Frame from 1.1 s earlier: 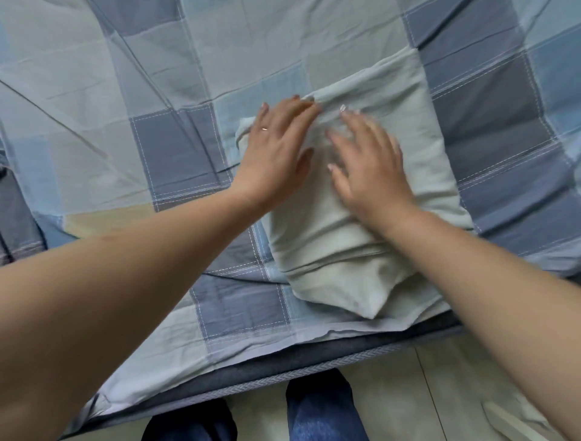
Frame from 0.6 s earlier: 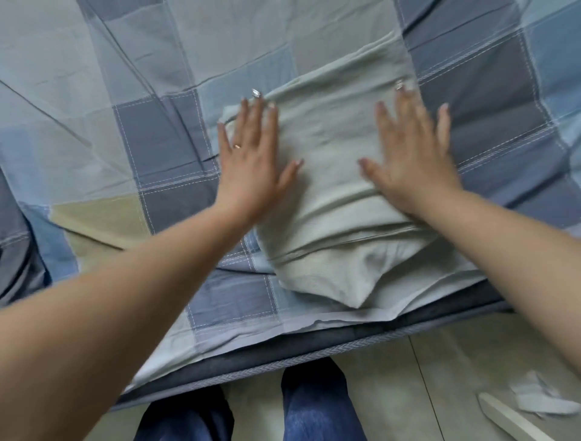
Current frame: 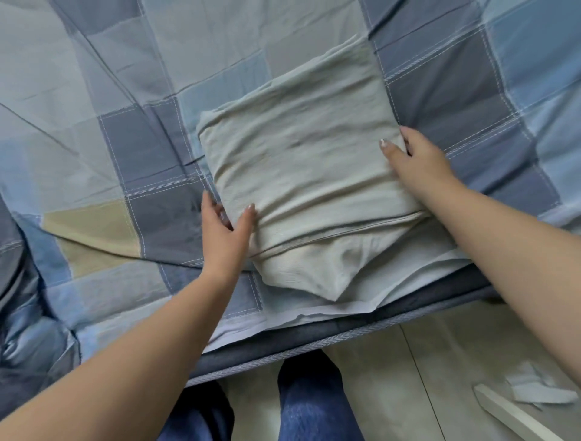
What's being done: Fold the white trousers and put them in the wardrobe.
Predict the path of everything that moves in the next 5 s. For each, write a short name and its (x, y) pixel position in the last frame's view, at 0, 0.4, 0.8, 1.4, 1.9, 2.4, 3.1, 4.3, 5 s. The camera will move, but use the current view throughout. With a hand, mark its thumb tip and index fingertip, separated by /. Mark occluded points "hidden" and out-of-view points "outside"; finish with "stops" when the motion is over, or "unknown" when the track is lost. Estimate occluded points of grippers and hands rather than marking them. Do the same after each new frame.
folded white trousers: (310, 168) (303, 194) (283, 298) hidden hidden hidden hidden hidden hidden
left hand: (253, 205)/(217, 188) (243, 201)/(240, 201) (206, 244)/(210, 232) unknown
right hand: (378, 141)/(389, 132) (354, 193)/(351, 191) (363, 290)/(355, 275) unknown

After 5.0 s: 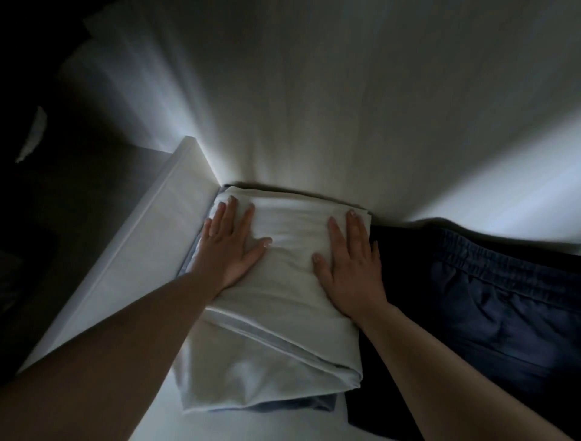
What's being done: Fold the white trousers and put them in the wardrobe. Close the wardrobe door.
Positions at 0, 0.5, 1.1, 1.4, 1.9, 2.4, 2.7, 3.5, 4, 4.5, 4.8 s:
folded white trousers: (280, 296) (273, 300) (251, 342) (251, 342) (251, 342) (251, 342) (251, 342) (251, 342) hidden hidden hidden
left hand: (269, 237)/(248, 202) (229, 323)/(206, 280) (236, 328)/(228, 304) outside unknown
right hand: (315, 252)/(333, 216) (297, 339)/(323, 295) (317, 330)/(318, 301) outside/(359, 376) unknown

